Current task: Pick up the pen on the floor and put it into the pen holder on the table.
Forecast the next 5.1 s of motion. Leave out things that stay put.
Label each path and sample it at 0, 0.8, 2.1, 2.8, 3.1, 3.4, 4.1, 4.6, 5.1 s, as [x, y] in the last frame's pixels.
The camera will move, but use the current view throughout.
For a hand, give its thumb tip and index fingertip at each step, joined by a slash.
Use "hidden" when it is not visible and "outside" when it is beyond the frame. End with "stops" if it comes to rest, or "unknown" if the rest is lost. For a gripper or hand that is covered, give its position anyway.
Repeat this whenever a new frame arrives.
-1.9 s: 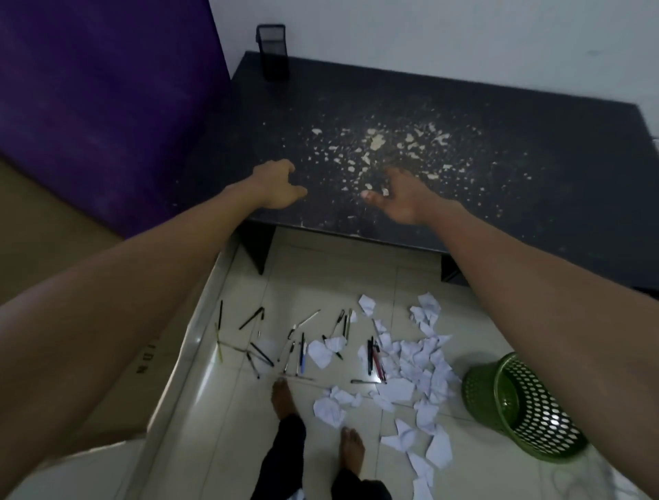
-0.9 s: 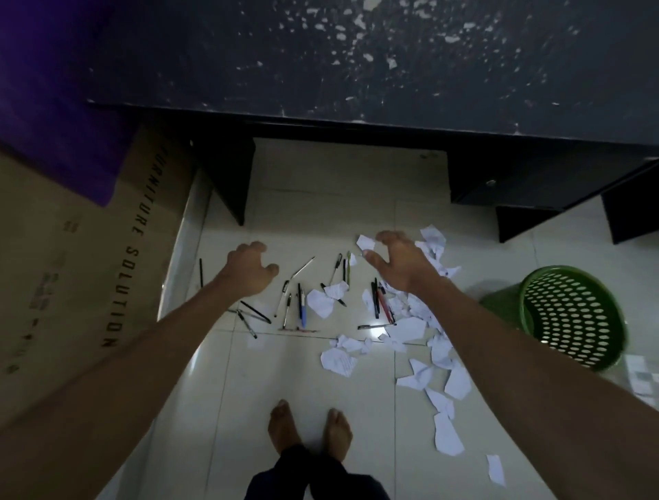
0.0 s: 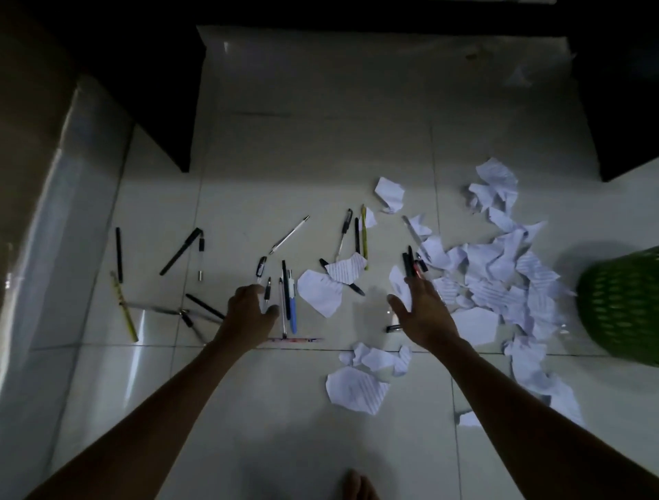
bunch of pens with yellow pen: [357, 233] [357, 233] [357, 233] [357, 234] [358, 234] [358, 228] [348, 242] [332, 232] [300, 285]
bunch of red and black pens: [414, 270] [414, 270] [414, 270] [416, 276] [417, 271] [419, 278] [426, 287] [418, 282] [413, 279]
left hand: [274, 308]/[260, 289] [301, 286]/[282, 269] [288, 282]/[278, 274] [357, 238]/[349, 232] [370, 241]/[352, 230] [361, 241]/[356, 232] [353, 245]/[342, 234] [337, 226]/[334, 223] [308, 269]/[303, 278]
right hand: [390, 298]/[407, 280] [369, 273]/[392, 264] [359, 280]/[386, 261] [428, 278]/[438, 279] [427, 250]/[430, 253] [418, 235]/[419, 234] [428, 268]/[438, 266] [417, 276]/[422, 276] [409, 270]/[416, 274]

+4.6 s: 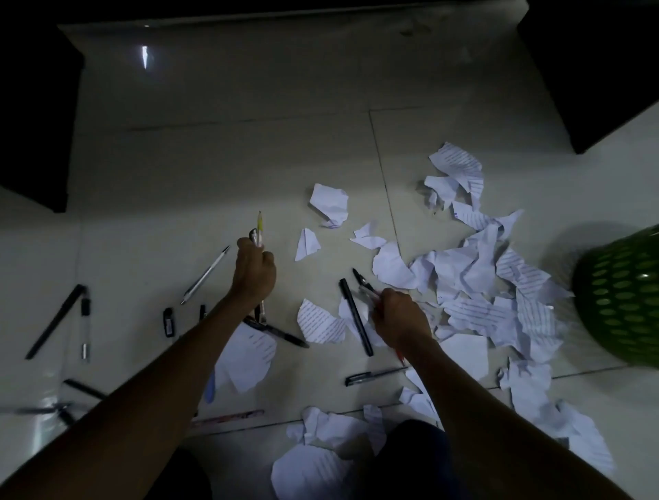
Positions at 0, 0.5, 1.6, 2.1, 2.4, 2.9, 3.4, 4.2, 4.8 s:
bunch of pens with yellow pen: [257, 263] [225, 338] [223, 289] [196, 265] [197, 270] [198, 296] [212, 362] [206, 440] [208, 391]
bunch of red and black pens: [379, 309] [372, 307] [361, 295] [357, 280] [356, 283] [361, 301] [356, 351] [357, 352] [319, 329]
left hand: [262, 254]/[259, 251] [232, 316]/[229, 328] [232, 282]/[226, 288] [210, 270]/[192, 267] [203, 272]/[190, 271] [202, 301]/[198, 311] [225, 359]/[222, 355] [209, 486]/[218, 418] [212, 398]/[203, 402]
right hand: [375, 303]/[383, 300] [364, 296]/[375, 299] [338, 302]/[365, 292] [349, 293]/[358, 293] [345, 286]/[357, 287] [344, 301]/[362, 300] [352, 369]/[354, 350] [361, 379]/[354, 348] [309, 341]/[321, 336]

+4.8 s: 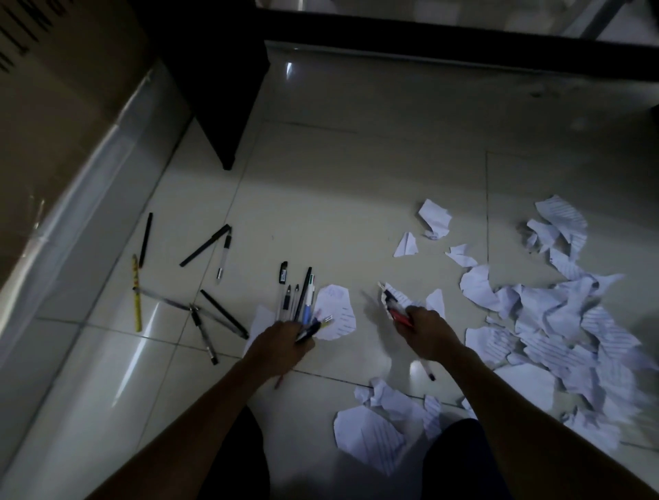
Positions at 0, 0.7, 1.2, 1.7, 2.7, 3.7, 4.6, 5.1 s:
bunch of pens with yellow pen: [301, 335] [304, 331] [295, 314] [333, 276] [274, 107] hidden hidden hidden
bunch of red and black pens: [403, 318] [414, 317] [411, 291] [425, 270] [413, 136] hidden hidden hidden
left hand: [310, 338]/[299, 340] [329, 297]/[325, 314] [326, 296]/[322, 310] [357, 248]/[349, 265] [316, 91]/[289, 110] unknown
right hand: [396, 322]/[404, 323] [381, 293]/[396, 313] [384, 259]/[385, 279] [398, 251]/[408, 261] [369, 110]/[387, 129] unknown

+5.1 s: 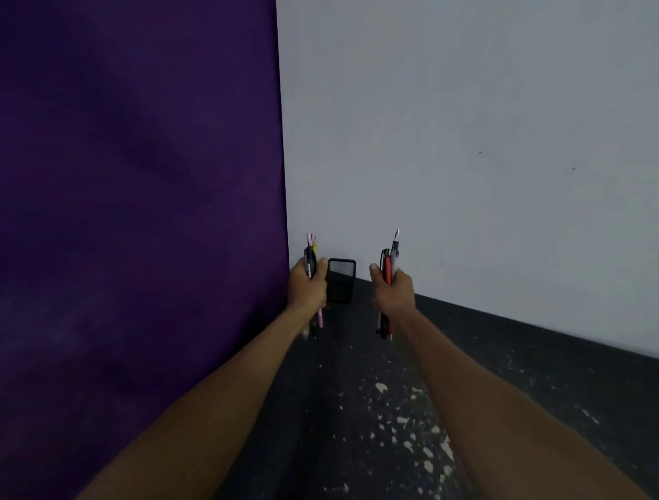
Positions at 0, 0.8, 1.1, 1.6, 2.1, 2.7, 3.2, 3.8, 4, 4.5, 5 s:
bunch of pens with yellow pen: [312, 276] [323, 227] [323, 235] [326, 239] [333, 257] [337, 267] stops
bunch of red and black pens: [387, 283] [358, 233] [351, 238] [353, 244] [351, 262] [347, 274] [345, 276] [349, 270] stops
left hand: [325, 259]/[322, 271] [328, 216]/[330, 223] [329, 222]/[331, 230] [332, 225]/[333, 232] [336, 223]/[338, 227] [330, 236]/[333, 238] [327, 236]/[332, 240] [326, 237]/[334, 242] [328, 239]/[333, 244] [331, 239]/[331, 243] [320, 242]/[321, 246]
right hand: [372, 264]/[380, 281] [349, 222]/[350, 231] [341, 228]/[342, 236] [343, 233]/[342, 241] [346, 233]/[345, 237] [352, 237]/[344, 240] [338, 255]/[335, 251] [349, 232]/[350, 227] [348, 229]/[350, 224] [348, 233]/[350, 227] [348, 242]/[353, 242]

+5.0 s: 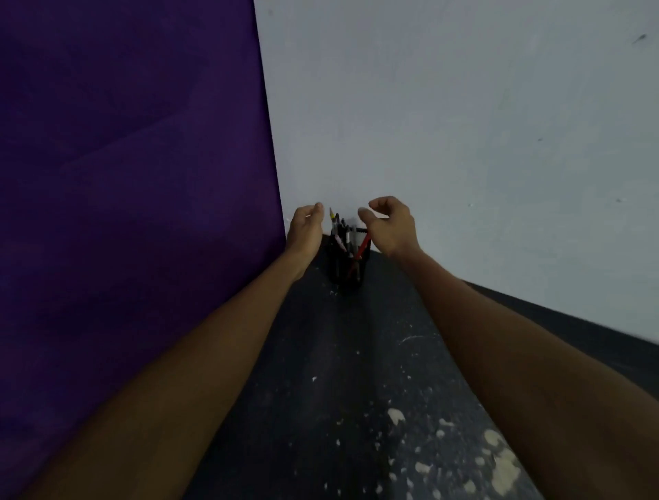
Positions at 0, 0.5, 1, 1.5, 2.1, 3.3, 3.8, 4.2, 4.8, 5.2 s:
left hand: [318, 205]/[320, 210] [253, 319]/[263, 311] outside outside outside outside outside outside outside outside
right hand: [361, 208]/[369, 206] [342, 300]/[354, 301] outside outside outside outside outside outside outside outside

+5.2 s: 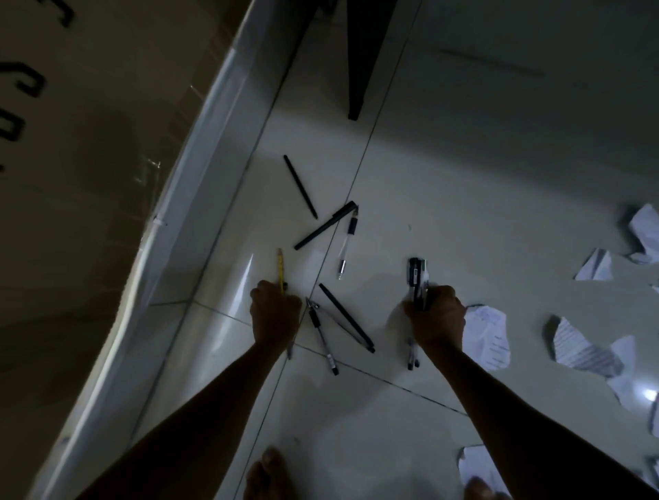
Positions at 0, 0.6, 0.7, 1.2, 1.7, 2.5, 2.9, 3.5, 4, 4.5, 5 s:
bunch of pens with yellow pencil: [284, 299] [286, 331] [285, 328] [283, 325] [273, 325] [314, 312] [310, 314] [303, 220] [292, 235] [220, 224] [237, 242]
bunch of blue, black and clear pens: [417, 307] [412, 311] [411, 313] [407, 320] [404, 325] [410, 299] [384, 260] [362, 239] [352, 189] [293, 167] [300, 191]
slim black pen: [301, 187] [301, 187] [301, 187] [301, 187] [301, 187] [301, 187] [301, 187] [301, 187] [301, 187] [234, 168] [251, 195]
left hand: [290, 297]/[278, 293] [282, 327]/[288, 312] [291, 315]/[290, 302] [299, 306]/[296, 308] [279, 300]/[287, 308] [329, 320]/[312, 312] [321, 328]/[308, 312] [314, 230]/[302, 220] [299, 250]/[291, 254] [251, 241]/[244, 240] [263, 247]/[259, 245]
right hand: [409, 298]/[424, 295] [410, 304]/[422, 299] [409, 307]/[423, 300] [403, 315]/[417, 313] [403, 324]/[415, 310] [404, 293]/[411, 291] [374, 252]/[379, 253] [345, 235]/[363, 233] [344, 182]/[357, 182] [269, 160]/[294, 160] [290, 196]/[308, 189]

